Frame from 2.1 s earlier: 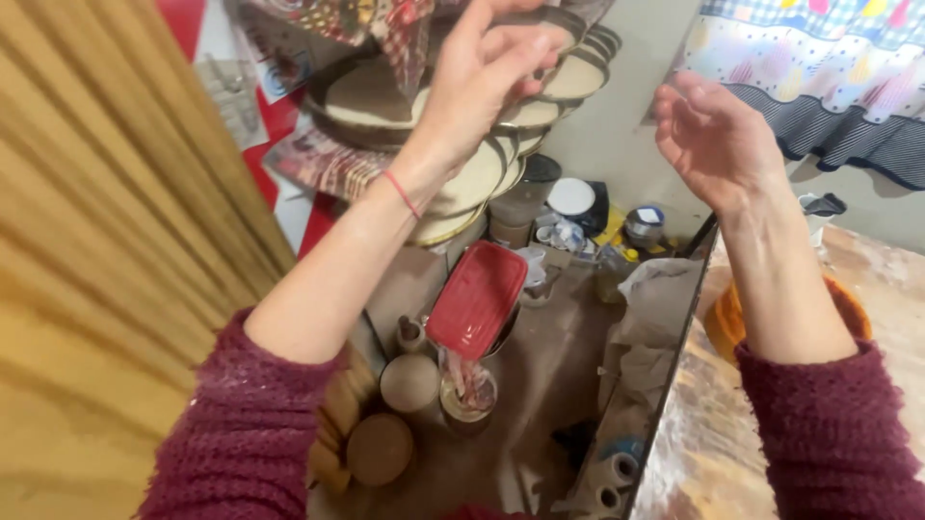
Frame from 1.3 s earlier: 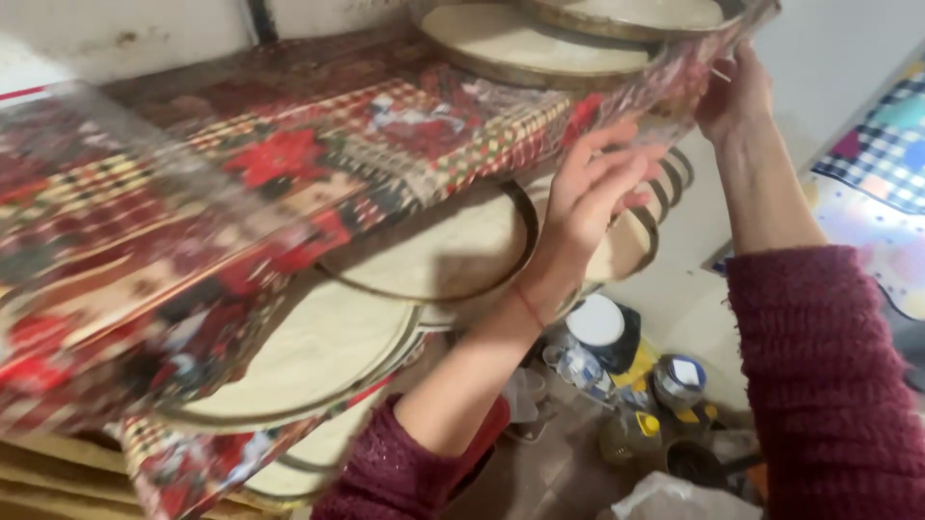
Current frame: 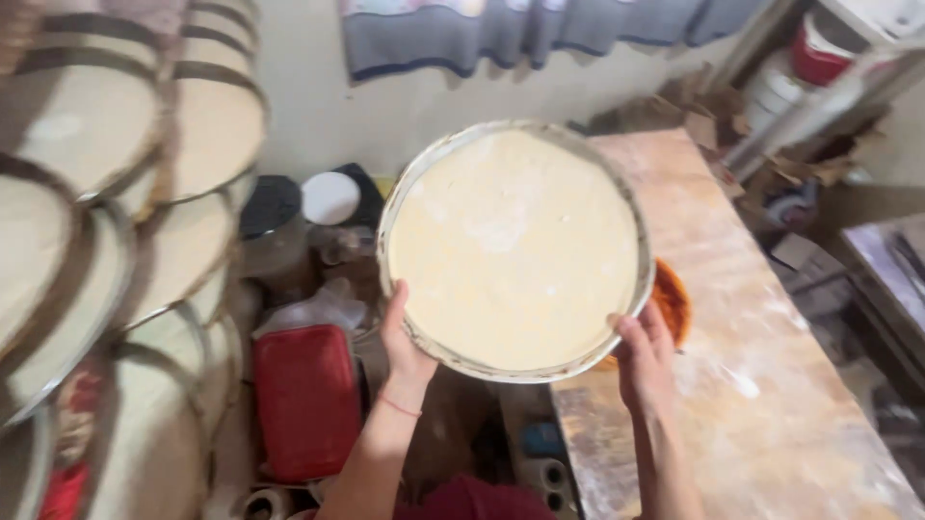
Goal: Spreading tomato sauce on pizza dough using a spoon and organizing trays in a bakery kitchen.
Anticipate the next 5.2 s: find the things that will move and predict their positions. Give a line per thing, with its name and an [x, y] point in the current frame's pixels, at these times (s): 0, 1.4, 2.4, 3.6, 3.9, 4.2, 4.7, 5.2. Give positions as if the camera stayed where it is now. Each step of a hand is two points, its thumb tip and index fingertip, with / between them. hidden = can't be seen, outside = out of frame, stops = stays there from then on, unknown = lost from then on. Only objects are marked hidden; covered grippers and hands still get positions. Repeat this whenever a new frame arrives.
round metal pizza tray with dough: [515, 250] [486, 246] [480, 250] [575, 302] [573, 296] [588, 297] [592, 307] [592, 293]
metal spoon: hidden [635, 308] [661, 320] [584, 237] [570, 271] [553, 249] [540, 263] [565, 256]
left hand: [395, 283]/[423, 259] [383, 253]/[411, 238] [387, 246]/[415, 233] [463, 246]/[507, 244] [464, 235]/[508, 234] [480, 228]/[525, 235] [499, 208]/[542, 222] [502, 181]/[542, 196]
right hand: [626, 315]/[625, 285] [648, 334]/[647, 319] [689, 339]/[673, 329] [609, 262]/[605, 242] [595, 293]/[577, 274] [596, 262]/[581, 246] [575, 268]/[560, 255] [612, 282]/[591, 258]

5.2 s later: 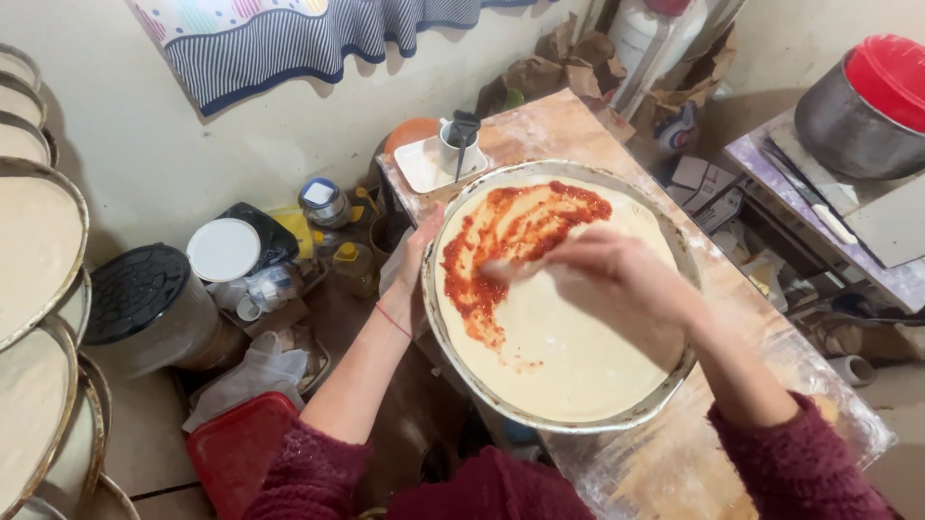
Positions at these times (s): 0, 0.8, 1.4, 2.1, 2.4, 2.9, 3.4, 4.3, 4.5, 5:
round metal pizza tray with dough: [561, 295] [565, 292] [557, 298] [384, 269] [386, 271] [462, 279] [487, 310] [475, 300] [480, 316] [474, 315]
metal spoon: [526, 267] [559, 350] [553, 281] [564, 311] [554, 316] [624, 280] [591, 273] [587, 295] [593, 255] [583, 258]
left hand: [437, 204]/[481, 207] [452, 197]/[493, 205] [444, 210]/[487, 216] [261, 325]/[286, 280] [267, 328]/[291, 285] [343, 293]/[378, 261] [349, 295]/[399, 270] [334, 288]/[386, 260] [334, 291]/[390, 266] [329, 297]/[384, 271]
right hand: [579, 281]/[552, 262] [588, 344]/[566, 340] [605, 296]/[585, 276] [581, 318]/[569, 313] [571, 318]/[560, 309] [649, 294]/[637, 279] [645, 271]/[614, 258] [631, 296]/[605, 284] [619, 266]/[596, 257] [620, 272]/[594, 257]

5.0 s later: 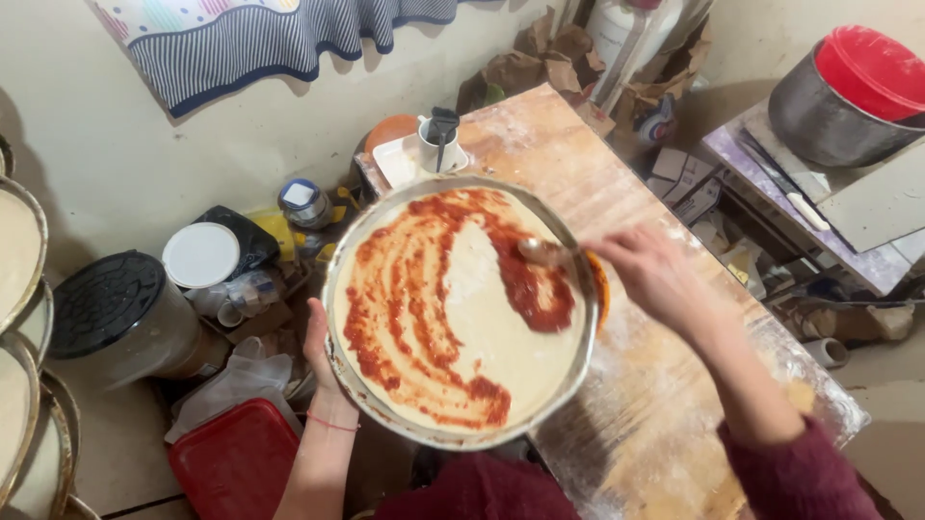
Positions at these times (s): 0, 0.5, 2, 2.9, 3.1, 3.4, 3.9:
round metal pizza tray with dough: [460, 311] [443, 269] [473, 298] [480, 296] [490, 295] [496, 299] [516, 305]
metal spoon: [567, 250] [528, 313] [520, 242] [542, 332] [535, 318] [518, 287] [470, 302]
left hand: [311, 298]/[367, 270] [308, 299]/[343, 259] [329, 284]/[384, 257] [345, 261]/[394, 244] [354, 258]/[404, 242] [363, 256]/[412, 244] [387, 262]/[431, 250]
right hand: [603, 262]/[578, 248] [581, 337]/[550, 313] [564, 259]/[536, 237] [575, 332]/[549, 315] [563, 321]/[538, 310] [559, 295]/[535, 277] [499, 306]/[478, 294]

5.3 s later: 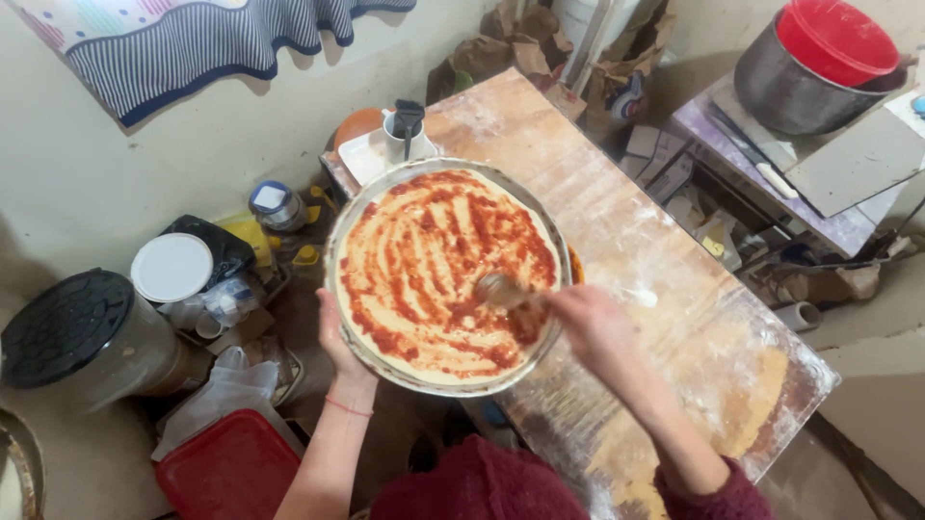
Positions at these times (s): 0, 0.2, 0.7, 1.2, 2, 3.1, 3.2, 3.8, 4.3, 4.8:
round metal pizza tray with dough: [447, 276] [411, 266] [429, 260] [686, 329] outside hidden hidden hidden hidden hidden
metal spoon: [528, 296] [590, 263] hidden hidden hidden hidden hidden hidden hidden hidden
left hand: [319, 290]/[358, 254] [282, 302]/[316, 262] [287, 294]/[327, 251] [566, 263]/[609, 253] outside outside outside unknown
right hand: [556, 316]/[540, 301] [609, 289]/[593, 267] [525, 316]/[526, 285] [816, 447]/[787, 412] outside unknown

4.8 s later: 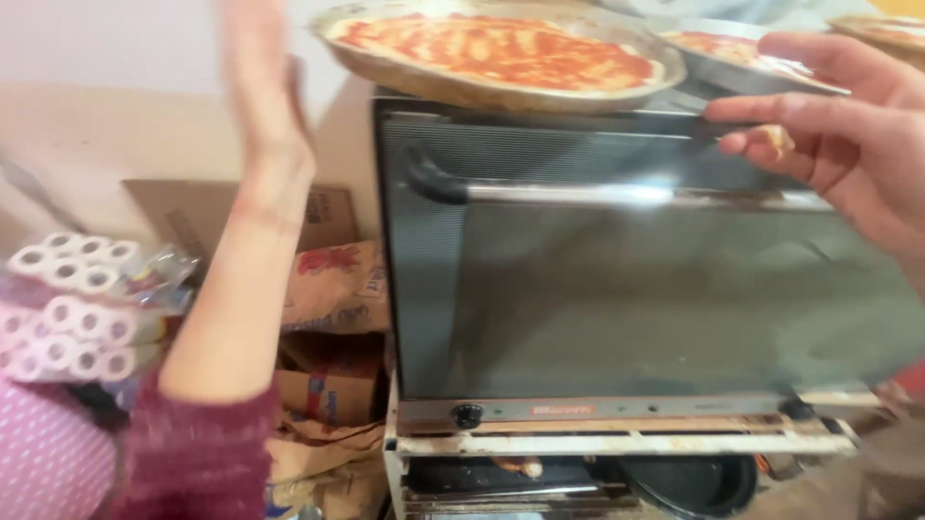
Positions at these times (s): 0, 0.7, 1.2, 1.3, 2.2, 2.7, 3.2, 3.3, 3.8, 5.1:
left hand: [242, 26]/outside outside outside outside outside outside outside outside outside outside
right hand: [795, 103]/[770, 51] outside unknown

